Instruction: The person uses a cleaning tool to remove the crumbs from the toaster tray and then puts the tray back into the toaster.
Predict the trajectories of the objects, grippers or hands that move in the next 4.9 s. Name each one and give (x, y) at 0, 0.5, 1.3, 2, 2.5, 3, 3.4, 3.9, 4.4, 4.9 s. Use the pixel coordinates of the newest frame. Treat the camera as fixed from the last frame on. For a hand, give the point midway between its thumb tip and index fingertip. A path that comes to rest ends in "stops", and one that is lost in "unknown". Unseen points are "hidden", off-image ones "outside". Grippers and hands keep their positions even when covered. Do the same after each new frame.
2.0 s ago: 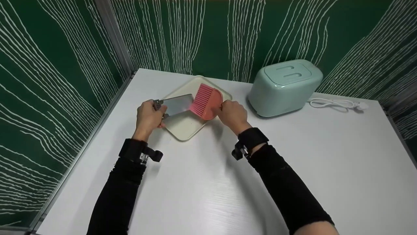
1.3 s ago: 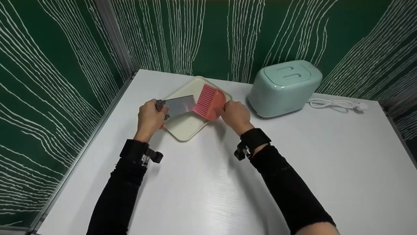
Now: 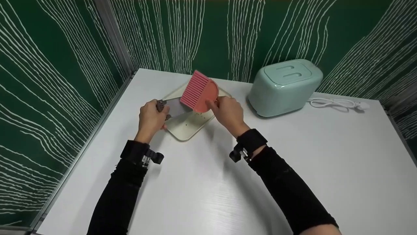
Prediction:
pink and orange hand brush: (200, 93) (209, 92) (215, 96) (216, 98) (200, 95) (195, 101) (203, 100) (209, 99) (212, 98) (214, 94)
right hand: (220, 105) (227, 104) (232, 107) (234, 108) (222, 109) (216, 112) (224, 111) (229, 109) (232, 108) (234, 105)

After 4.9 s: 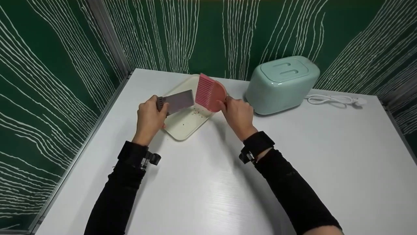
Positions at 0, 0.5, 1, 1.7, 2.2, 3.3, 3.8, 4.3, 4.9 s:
gray metal toaster crumb tray: (177, 101) (179, 104) (180, 103) (178, 99) (174, 97) (183, 98) stops
pink and orange hand brush: (211, 93) (205, 90) (211, 95) (211, 98) (202, 110) (189, 124) (194, 119) (199, 115) (201, 113)
right hand: (231, 104) (226, 101) (231, 104) (231, 106) (226, 118) (213, 129) (218, 125) (221, 123) (223, 122)

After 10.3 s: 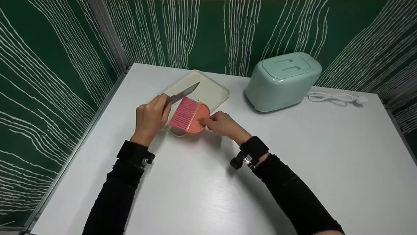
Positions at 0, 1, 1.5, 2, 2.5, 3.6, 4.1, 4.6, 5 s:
pink and orange hand brush: (190, 116) (182, 124) (193, 114) (200, 108) (202, 105) (213, 86) (213, 87) (212, 86) (212, 90)
right hand: (214, 125) (203, 130) (215, 122) (220, 119) (222, 116) (226, 103) (226, 103) stops

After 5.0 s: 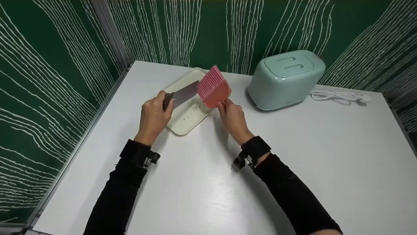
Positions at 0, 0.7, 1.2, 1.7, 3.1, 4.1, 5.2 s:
gray metal toaster crumb tray: (182, 95) (182, 93) (181, 90) (185, 91) (186, 91) (189, 92) (191, 94)
pink and orange hand brush: (214, 88) (209, 97) (201, 106) stops
right hand: (228, 105) (227, 112) (225, 118) stops

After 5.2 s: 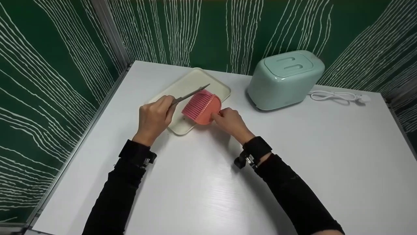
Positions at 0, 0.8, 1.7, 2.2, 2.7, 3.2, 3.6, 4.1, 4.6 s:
gray metal toaster crumb tray: (191, 94) (192, 93) (188, 89) (190, 87) (190, 85) (189, 84) (192, 83) (200, 84) (206, 85)
pink and orange hand brush: (203, 108) (205, 107) (213, 104) (229, 108) (236, 118) (234, 128) (230, 132) (230, 134) (227, 134)
left hand: (183, 101) (184, 101) (181, 97) (182, 95) (183, 92) (182, 90) (186, 89) (195, 88) (200, 91)
right hand: (226, 117) (228, 117) (234, 116) (248, 118) (258, 128) (258, 136) (256, 140) (253, 141) (251, 143)

